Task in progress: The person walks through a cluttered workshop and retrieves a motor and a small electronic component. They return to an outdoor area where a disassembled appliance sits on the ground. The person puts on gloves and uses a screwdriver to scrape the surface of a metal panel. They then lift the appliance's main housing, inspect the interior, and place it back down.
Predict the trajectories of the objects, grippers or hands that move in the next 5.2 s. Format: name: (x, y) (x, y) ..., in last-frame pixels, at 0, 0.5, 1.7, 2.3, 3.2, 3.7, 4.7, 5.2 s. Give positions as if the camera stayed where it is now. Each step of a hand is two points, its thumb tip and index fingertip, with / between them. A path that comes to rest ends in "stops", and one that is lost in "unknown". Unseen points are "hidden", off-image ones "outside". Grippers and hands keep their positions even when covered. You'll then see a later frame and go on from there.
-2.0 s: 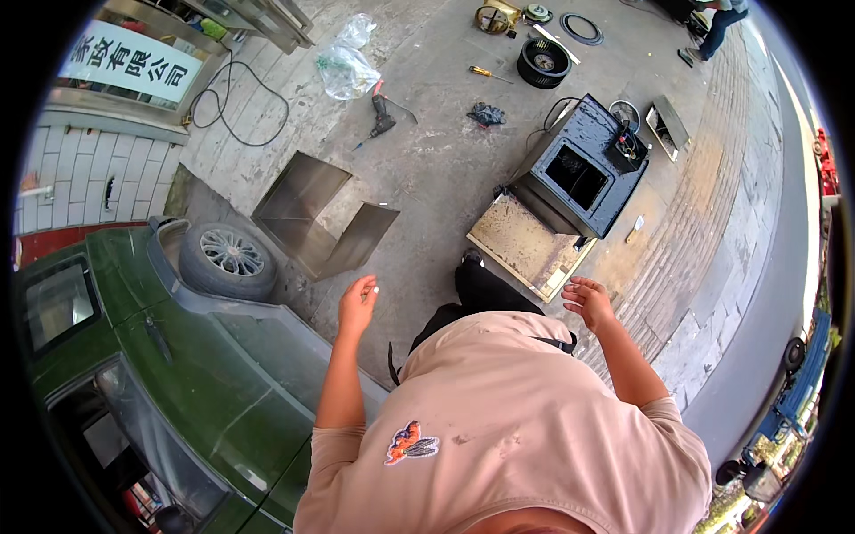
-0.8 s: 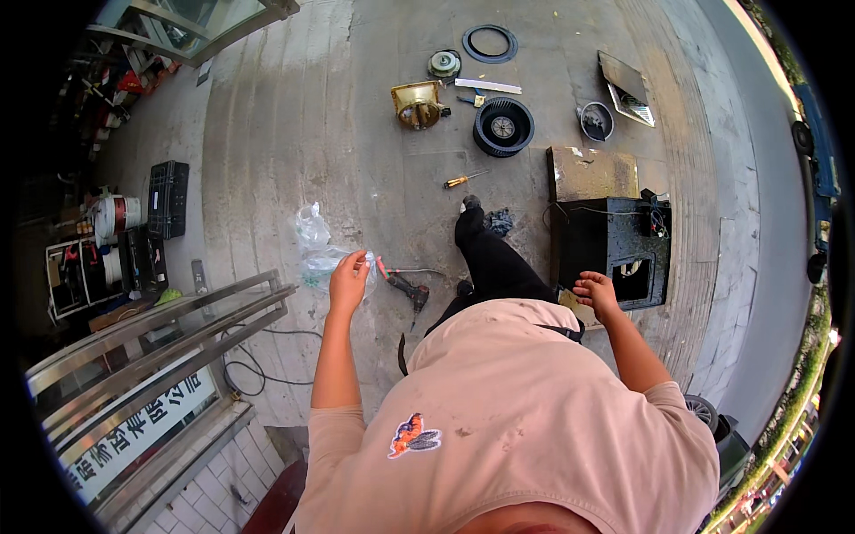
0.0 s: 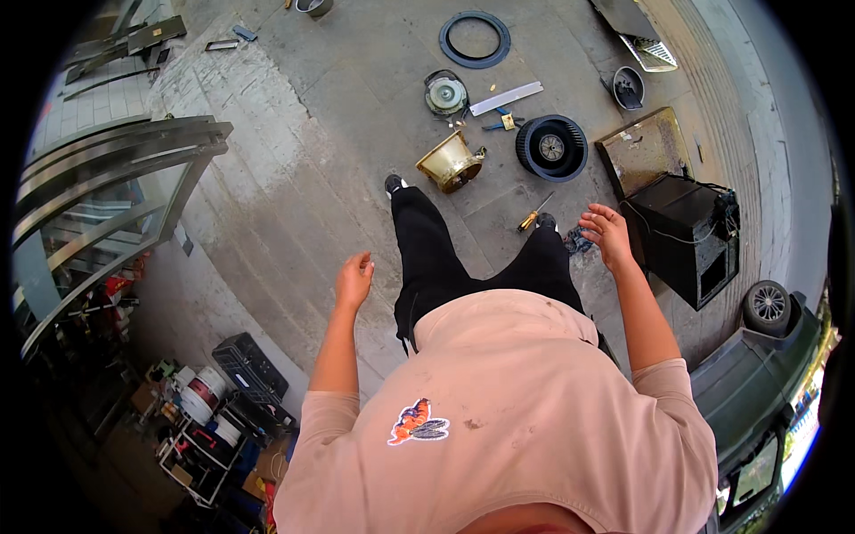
round metal fan motor with cable: (446, 95) (446, 95) (446, 95) (446, 95) (446, 95) (446, 95) (440, 92) (382, 107)
small yellow circuit board: (508, 121) (508, 121) (512, 123) (493, 147) (501, 168) (485, 151) (478, 147) (513, 185)
black box capacitor with yellow wires: (481, 152) (481, 152) (481, 152) (481, 152) (496, 154) (483, 146) (482, 152) (526, 191)
left hand: (372, 265)/(368, 254) (389, 148)/(392, 137) (513, 126)/(523, 117) (496, 148)/(513, 131) (499, 147)/(500, 142) (494, 138)/(500, 132) (446, 74)/(443, 72) (380, 72)/(391, 73)
right hand: (591, 213)/(588, 206) (538, 203)/(535, 199) (508, 150)/(508, 145) (519, 146)/(511, 141) (515, 158)/(514, 158) (495, 132)/(485, 133) (490, 133)/(482, 132) (528, 170)/(517, 169)

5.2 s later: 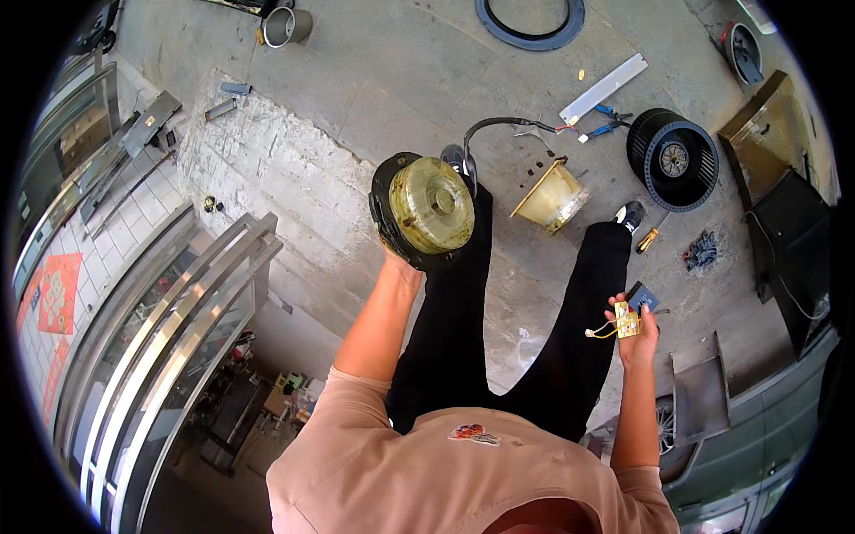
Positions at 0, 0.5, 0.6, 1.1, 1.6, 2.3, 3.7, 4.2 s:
round metal fan motor with cable: (425, 208) (350, 477) (359, 492) (383, 486) (331, 480) (314, 470) (266, 441) (251, 421)
small yellow circuit board: (625, 319) (700, 425) (653, 470) (336, 474) (263, 438) (232, 439) (224, 419) (217, 403)
black box capacitor with yellow wires: (641, 298) (723, 401) (668, 454) (314, 462) (251, 427) (230, 435) (222, 415) (215, 399)
left hand: (394, 193)/(412, 180) (338, 478)/(325, 469) (353, 495)/(341, 489) (380, 491)/(372, 486) (332, 487)/(325, 479) (311, 477)/(308, 470) (265, 444)/(263, 440) (249, 423)/(247, 420)
right hand: (646, 303)/(631, 290) (715, 422)/(706, 403) (650, 476)/(649, 455) (312, 471)/(320, 466) (248, 432)/(256, 431) (229, 439)/(232, 437) (222, 418)/(224, 417) (214, 401)/(216, 400)

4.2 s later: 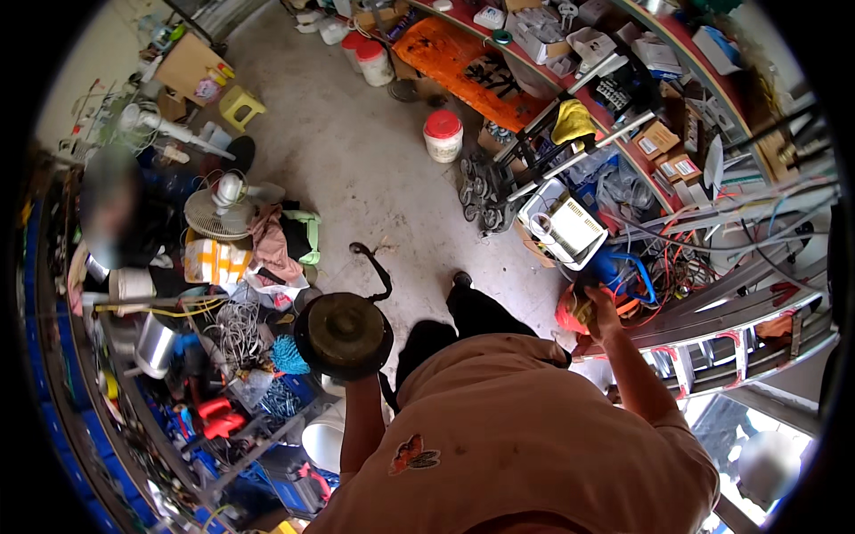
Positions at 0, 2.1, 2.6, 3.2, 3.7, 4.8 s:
round metal fan motor with cable: (343, 335) (442, 77) (523, 69) (543, 92) hidden hidden
small yellow circuit board: (581, 310) (520, 109) hidden hidden hidden hidden
black box capacitor with yellow wires: (585, 286) (531, 112) (515, 117) (520, 111) (489, 72) (446, 7)
left hand: (329, 324)/(342, 304) (452, 74)/(457, 84) (528, 62)/(532, 70) (528, 69)/(533, 64) (488, 75)/(494, 69) (438, 9)/(445, 5)
right hand: (588, 288)/(576, 286) (529, 108)/(529, 109) (514, 113)/(512, 115) (516, 105)/(519, 112) (536, 116)/(542, 124) (403, 203)/(406, 212)

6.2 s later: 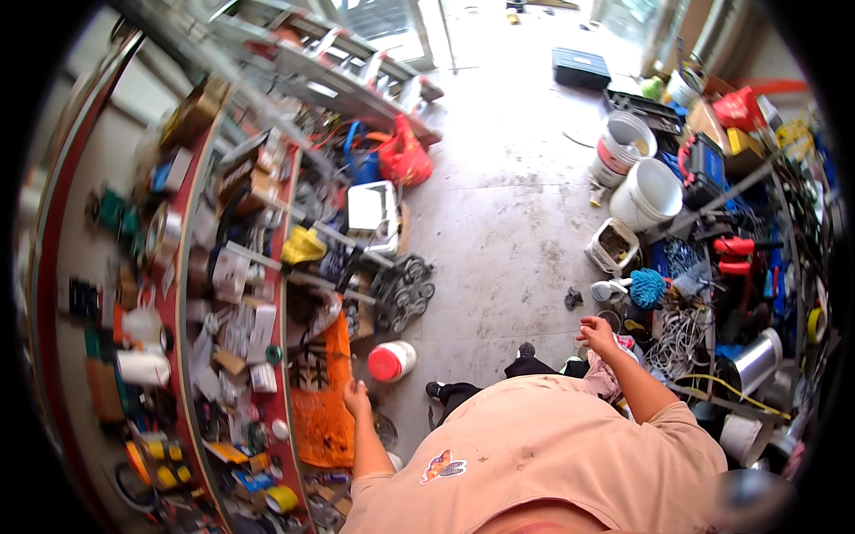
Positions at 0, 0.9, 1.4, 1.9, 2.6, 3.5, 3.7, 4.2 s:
left hand: (361, 381)/(355, 378) (432, 93)/(430, 94) (448, 61)/(446, 65) (454, 8)/(453, 11) outside outside outside outside
right hand: (579, 329)/(578, 322) (631, 200)/(630, 203) (587, 41)/(587, 44) (565, 24)/(566, 28) outside outside outside outside

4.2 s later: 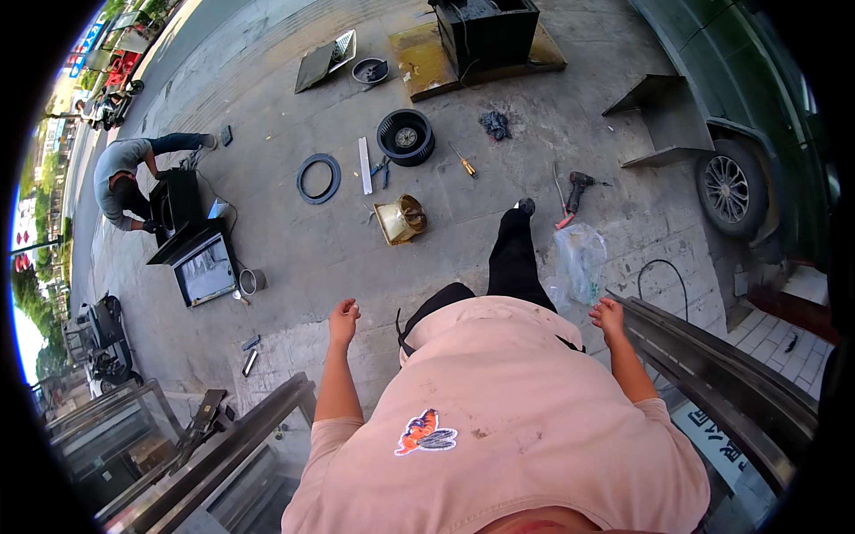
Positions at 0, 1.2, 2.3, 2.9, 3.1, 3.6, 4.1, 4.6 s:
long scraper with pink handle: (561, 200) (557, 197) (553, 174) (577, 93) (583, 68) (587, 21) outside outside
left hand: (355, 306)/(353, 301) (523, 181)/(525, 177) (520, 177)/(522, 173) (545, 93)/(545, 93) (575, 74)/(570, 76) (601, 26)/(595, 29) outside outside
right hand: (599, 305)/(600, 299) (557, 219)/(560, 222) (553, 191)/(555, 192) (577, 109)/(580, 113) (586, 83)/(588, 84) (598, 30)/(596, 29) outside outside

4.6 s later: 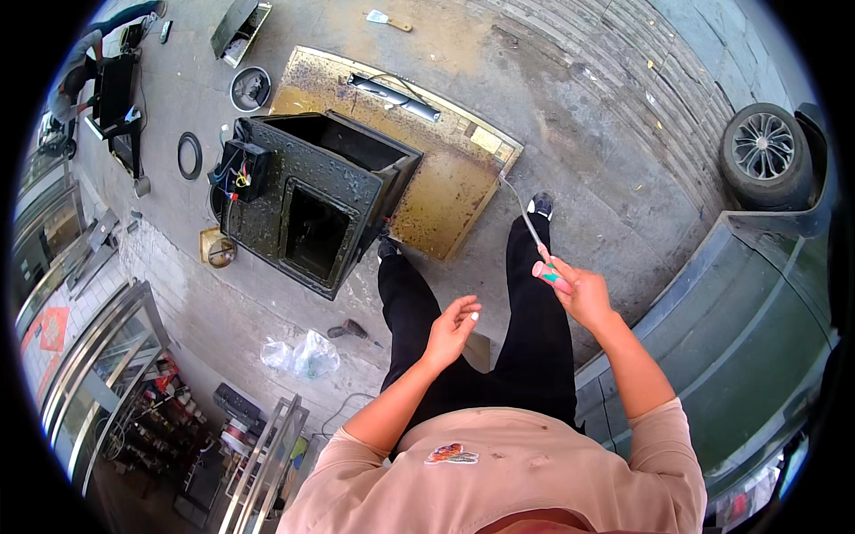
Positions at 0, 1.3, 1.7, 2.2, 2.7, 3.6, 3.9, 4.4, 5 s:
long scraper with pink handle: (536, 238) (446, 98) (440, 102) (431, 114) (423, 124) (414, 129) (413, 134) (426, 102) (431, 90)
left hand: (475, 316)/(475, 300) (526, 223)/(508, 222) (544, 222)/(527, 222) (540, 237)/(525, 234) (529, 245)/(517, 240) (519, 203)/(507, 200) (508, 217)/(497, 214) (527, 209)/(516, 205) (533, 201)/(521, 197)
right hand: (555, 284)/(551, 257) (471, 95)/(453, 94) (461, 96)/(448, 98) (446, 108)/(442, 108) (435, 117)/(434, 117) (424, 121)/(425, 118) (421, 129)/(423, 126) (448, 93)/(431, 96) (454, 82)/(437, 83)

